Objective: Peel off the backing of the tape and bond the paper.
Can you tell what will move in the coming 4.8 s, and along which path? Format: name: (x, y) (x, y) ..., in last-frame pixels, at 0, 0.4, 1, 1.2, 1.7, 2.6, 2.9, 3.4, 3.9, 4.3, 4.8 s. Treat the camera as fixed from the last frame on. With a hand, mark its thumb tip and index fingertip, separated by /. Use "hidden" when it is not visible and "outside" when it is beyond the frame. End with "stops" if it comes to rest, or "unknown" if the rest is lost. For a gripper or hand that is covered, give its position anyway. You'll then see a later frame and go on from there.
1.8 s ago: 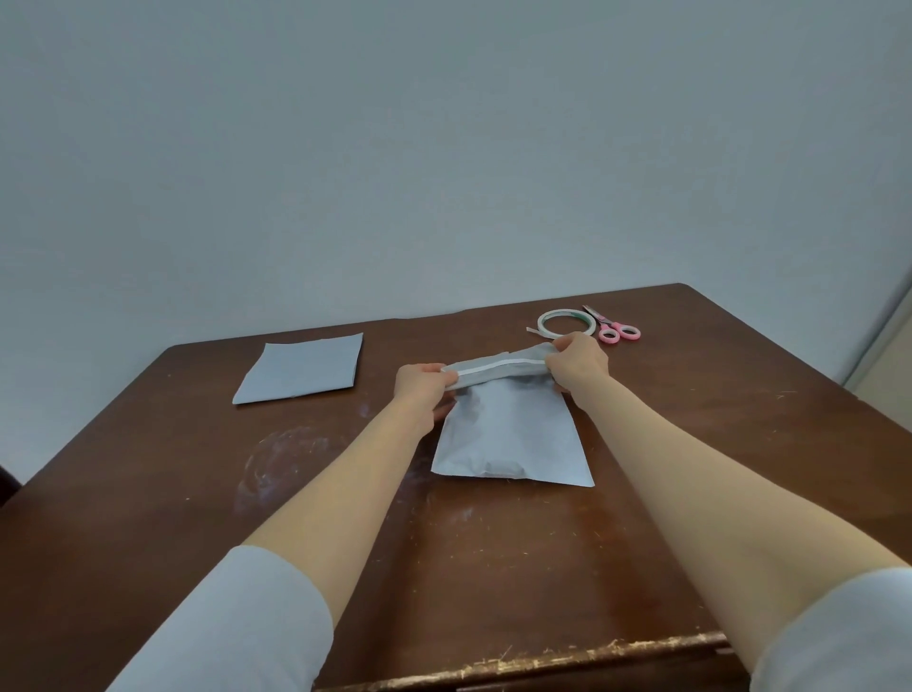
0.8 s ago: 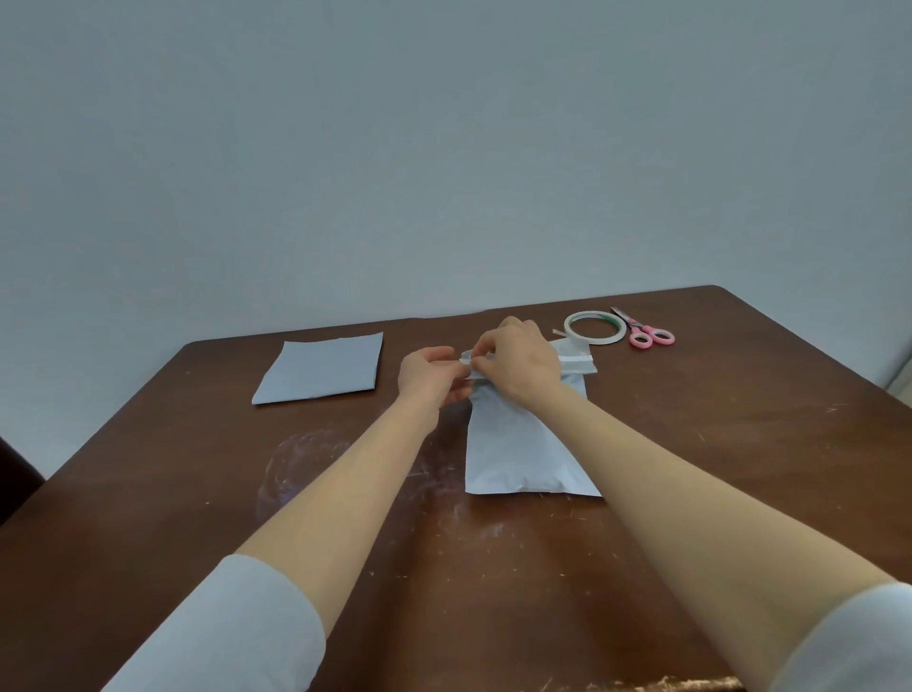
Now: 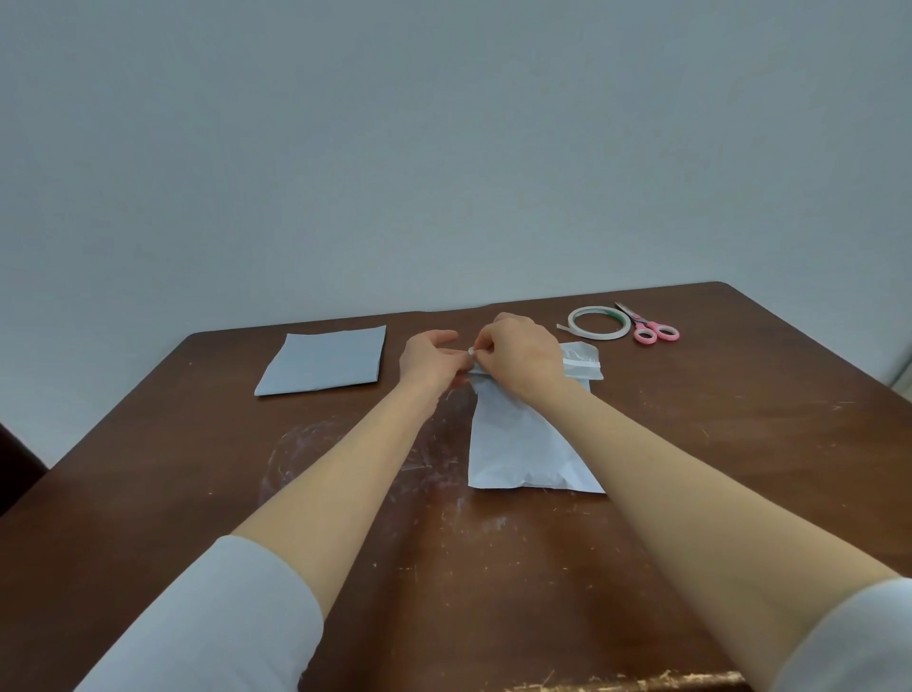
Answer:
white paper bag: (520, 427) (521, 426) (521, 426) (523, 426) (523, 427) (541, 421) (543, 417) (546, 418) (551, 422) (547, 419) (519, 421)
white tape backing strip: (573, 362) (573, 363) (575, 362) (579, 364) (583, 366) (580, 337) (598, 338) (658, 333) (666, 315) (577, 340) (603, 328)
left hand: (468, 364)/(456, 337) (470, 362)/(458, 336) (473, 362)/(459, 338) (469, 361)/(458, 338) (478, 358)/(463, 335) (458, 364)/(477, 354) (456, 358)/(480, 351) (455, 358)/(476, 351) (471, 332)/(482, 325) (463, 330)/(468, 333) (457, 349)/(423, 337)
right hand: (482, 341)/(475, 345) (477, 340)/(476, 344) (484, 342)/(483, 348) (498, 338)/(491, 344) (489, 340)/(485, 343) (614, 300)/(592, 336) (668, 303)/(651, 320) (715, 305)/(708, 308) (687, 314)/(677, 314) (592, 323)/(585, 330) (527, 334)/(529, 344)

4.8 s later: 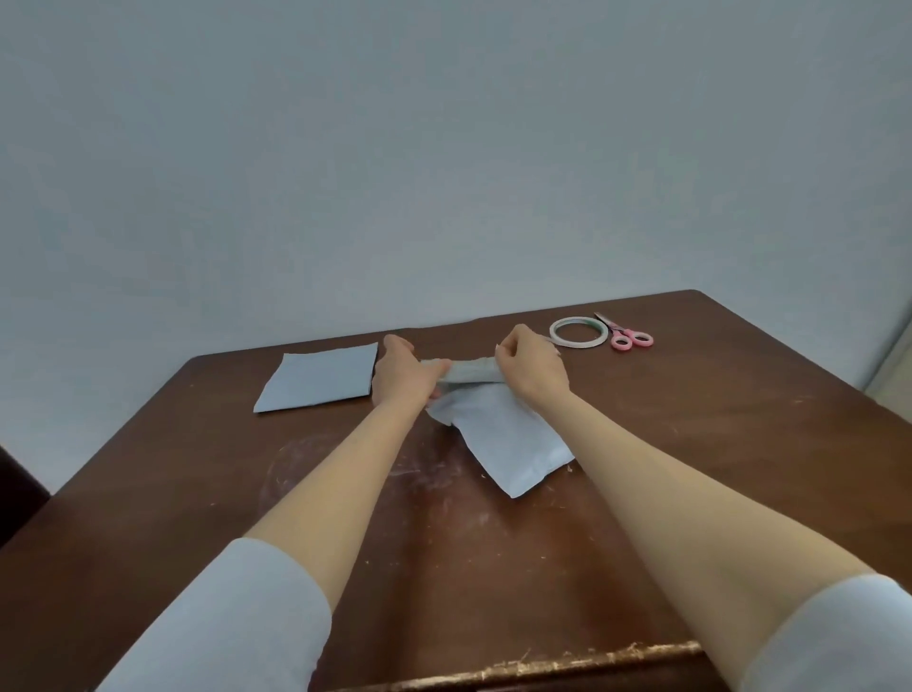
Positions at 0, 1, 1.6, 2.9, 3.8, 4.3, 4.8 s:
white paper bag: (499, 424) (539, 426) (532, 415) (521, 407) stops
white tape backing strip: (574, 336) (623, 312) (612, 319) outside outside hidden hidden
left hand: (441, 361)/(410, 350) (555, 429)/(561, 399) (561, 344)/(551, 339) outside outside outside outside
right hand: (505, 344)/(507, 353) (666, 306)/(658, 304) (672, 311)/(665, 307) outside outside outside outside

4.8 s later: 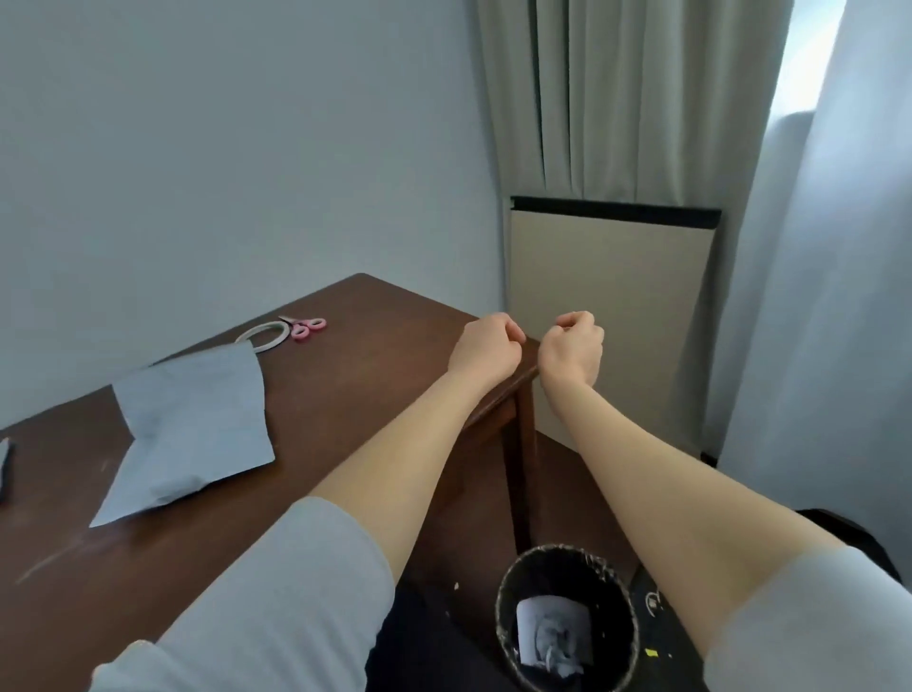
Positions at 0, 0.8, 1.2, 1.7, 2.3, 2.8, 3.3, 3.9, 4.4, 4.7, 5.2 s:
white paper bag: (192, 425) (196, 419) (200, 429) (181, 425) (181, 427) (184, 415) (190, 404) (118, 418) (101, 426) (82, 457) (153, 430)
left hand: (506, 342)/(524, 343) (128, 386)/(95, 369) (152, 407)/(146, 410) (134, 413)/(130, 408) (123, 408)/(120, 391) (159, 375)/(144, 370) (189, 418)/(201, 370) (125, 389)/(139, 384) (99, 430)/(111, 397) (82, 453)/(75, 434) (134, 428)/(127, 409)
right hand: (569, 334)/(559, 324) (239, 362)/(264, 350) (212, 386)/(240, 374) (166, 374)/(193, 379) (172, 383)/(181, 375) (206, 359)/(223, 360) (225, 359)/(247, 346) (196, 410)/(201, 386) (188, 414)/(195, 370) (201, 401)/(177, 397) (211, 378)/(228, 402)

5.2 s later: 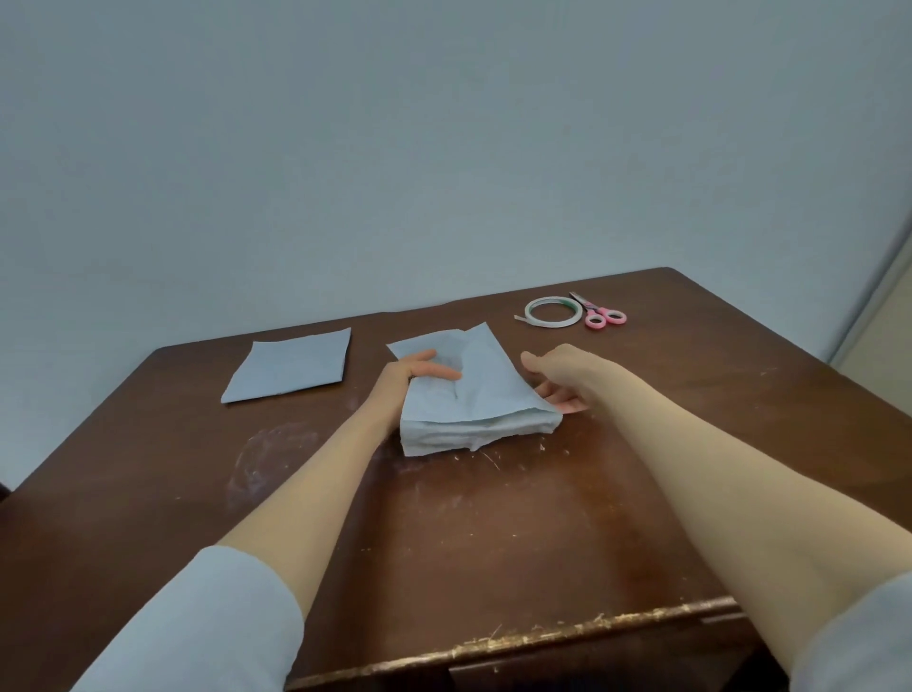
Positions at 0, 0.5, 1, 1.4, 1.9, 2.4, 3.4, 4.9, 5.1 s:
white paper bag: (467, 388) (466, 402) (451, 387) (451, 383) (446, 386) (446, 387) (450, 385) (449, 386) (457, 388)
left hand: (458, 382)/(450, 356) (414, 422)/(430, 403) (411, 408)/(422, 395) (395, 401)/(407, 400) (420, 426)/(412, 378) (417, 413)/(410, 392) (405, 353)/(388, 377) (379, 379)/(375, 357) (442, 366)/(443, 336)
right hand: (523, 355)/(526, 382) (552, 412)/(518, 388) (540, 393)/(492, 381) (515, 390)/(494, 390) (492, 396)/(489, 401) (495, 380)/(505, 390) (477, 341)/(490, 351) (496, 327)/(507, 313) (462, 344)/(445, 342)

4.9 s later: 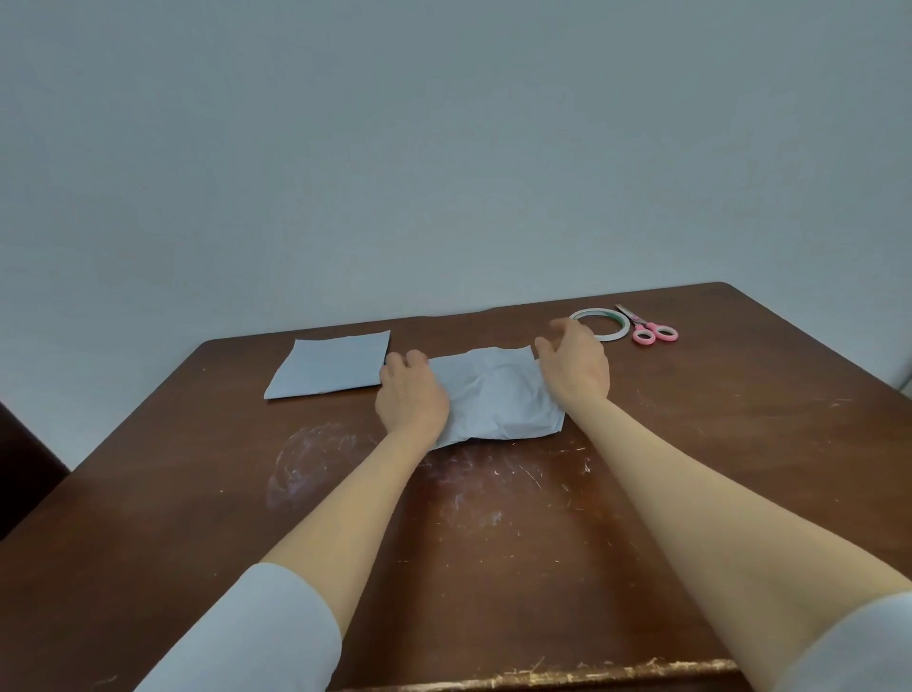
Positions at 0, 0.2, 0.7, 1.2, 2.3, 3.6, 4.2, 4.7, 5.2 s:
white paper bag: (490, 395) (500, 398) (482, 391) (496, 396) (508, 387) (509, 389) (494, 391) stops
left hand: (420, 383)/(417, 361) (485, 375)/(487, 343) (483, 406)/(460, 390) (492, 390)/(486, 358) (483, 397)/(483, 392) (465, 380)/(452, 387) (449, 382)/(433, 393) (450, 385)/(430, 395) (456, 377)/(436, 385)
right hand: (543, 337)/(554, 324) (508, 353)/(489, 350) (490, 383)/(515, 365) (503, 381)/(496, 370) (536, 373)/(534, 370) (477, 379)/(463, 373) (500, 375)/(518, 347) (519, 369)/(547, 387) (562, 371)/(571, 353)

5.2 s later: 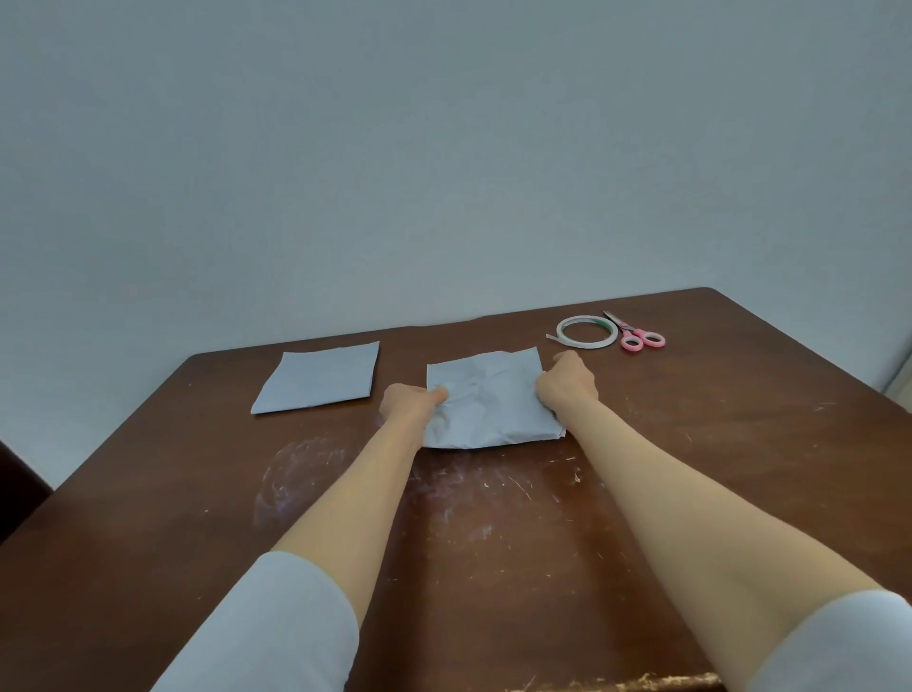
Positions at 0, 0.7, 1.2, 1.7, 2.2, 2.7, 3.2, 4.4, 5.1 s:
left hand: (445, 388)/(425, 396) (440, 386)/(433, 388) (438, 389)/(433, 393) (424, 390)/(417, 399) (425, 393)/(414, 402) (434, 384)/(418, 397) (421, 388)/(417, 398) (427, 393)/(415, 402) (444, 380)/(417, 395)
right hand: (551, 380)/(559, 362) (461, 384)/(448, 379) (447, 387)/(436, 382) (473, 388)/(473, 365) (483, 386)/(513, 359) (534, 363)/(550, 366) (536, 360)/(534, 341) (501, 376)/(502, 355) (535, 378)/(545, 375)

